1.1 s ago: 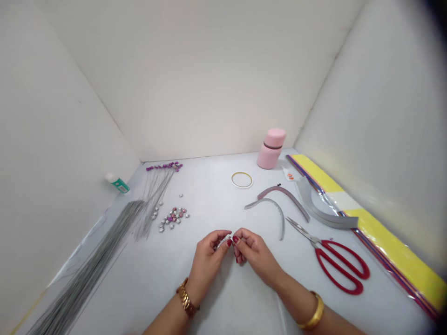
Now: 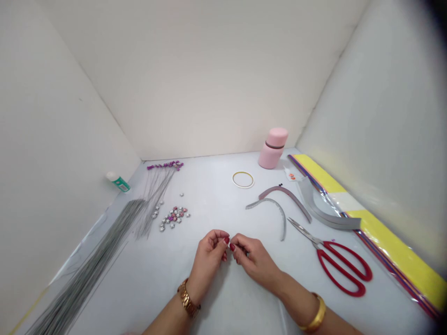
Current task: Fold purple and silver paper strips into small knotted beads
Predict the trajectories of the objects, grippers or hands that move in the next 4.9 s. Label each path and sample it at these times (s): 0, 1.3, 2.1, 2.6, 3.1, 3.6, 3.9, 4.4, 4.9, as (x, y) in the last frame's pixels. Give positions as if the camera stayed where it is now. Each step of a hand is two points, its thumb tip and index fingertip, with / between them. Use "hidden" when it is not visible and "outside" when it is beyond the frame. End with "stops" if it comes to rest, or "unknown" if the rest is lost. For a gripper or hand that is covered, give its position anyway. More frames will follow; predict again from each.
silver paper strip: (229, 245) (230, 242) (230, 240) (231, 244) (234, 247) (235, 243) (227, 237) stops
left hand: (230, 238)/(229, 238) (228, 236)/(227, 248) (230, 238)/(229, 247) (229, 244)/(231, 251) (232, 247)/(233, 254) (233, 243)/(234, 247) (230, 239)/(229, 249) (233, 247)/(236, 245) (230, 239)/(227, 237)
right hand: (233, 247)/(233, 257) (235, 244)/(236, 252) (237, 237)/(235, 245) (234, 238)/(236, 248) (234, 240)/(237, 251) (237, 234)/(239, 246) (236, 236)/(237, 250) (236, 235)/(237, 248) (233, 244)/(232, 251)

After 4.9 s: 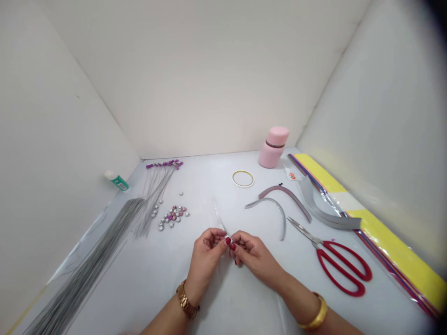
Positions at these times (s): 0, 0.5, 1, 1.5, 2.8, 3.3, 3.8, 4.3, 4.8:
silver paper strip: (226, 234) (232, 233) (228, 246) (228, 243) (230, 240) (228, 241) (231, 246) (231, 246) (232, 240)

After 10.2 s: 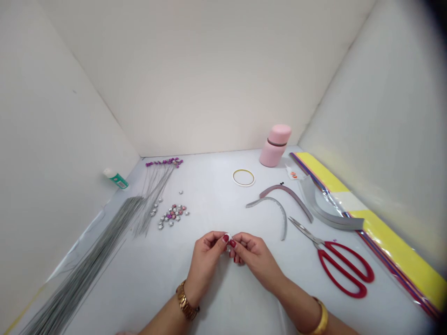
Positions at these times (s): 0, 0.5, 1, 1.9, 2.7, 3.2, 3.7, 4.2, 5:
left hand: (228, 237)/(232, 243) (226, 242)/(232, 241) (224, 236)/(230, 236) (223, 234)/(225, 234) (229, 240)/(231, 235) (228, 236)/(230, 239) (225, 240)/(228, 239) (227, 239)/(232, 235) (223, 241)/(228, 239)

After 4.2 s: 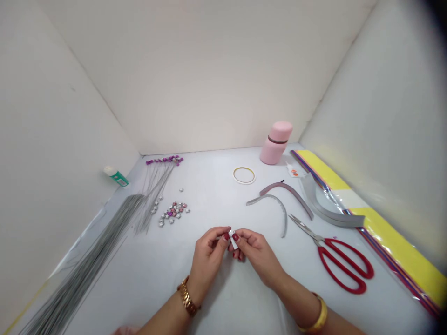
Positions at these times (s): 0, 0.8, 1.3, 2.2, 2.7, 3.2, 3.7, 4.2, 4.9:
left hand: (227, 236)/(233, 232) (224, 238)/(229, 237) (228, 242)/(234, 235) (228, 233)/(231, 243) (232, 235)/(236, 238) stops
right hand: (233, 234)/(230, 245) (231, 238)/(229, 247) (234, 235)/(231, 244) (232, 238)/(232, 246) (235, 235)/(233, 232) (235, 237)/(234, 236) (237, 236)/(237, 238) (236, 236)/(241, 233) (237, 234)/(235, 233)

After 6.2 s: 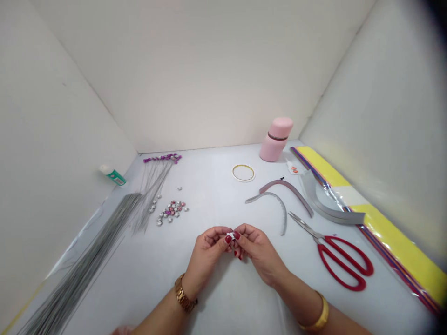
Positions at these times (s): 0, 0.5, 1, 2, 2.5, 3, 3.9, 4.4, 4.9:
left hand: (232, 236)/(234, 234) (233, 236)/(234, 237) (229, 237)/(226, 238) (232, 236)/(232, 245) (228, 233)/(230, 235) (229, 240)/(233, 242) (229, 236)/(231, 246) (226, 240)/(230, 248) (228, 236)/(231, 242)
right hand: (235, 232)/(236, 240) (234, 233)/(235, 245) (233, 235)/(233, 243) (233, 236)/(235, 253) (232, 235)/(233, 251) (234, 231)/(231, 249) (232, 233)/(231, 251) stops

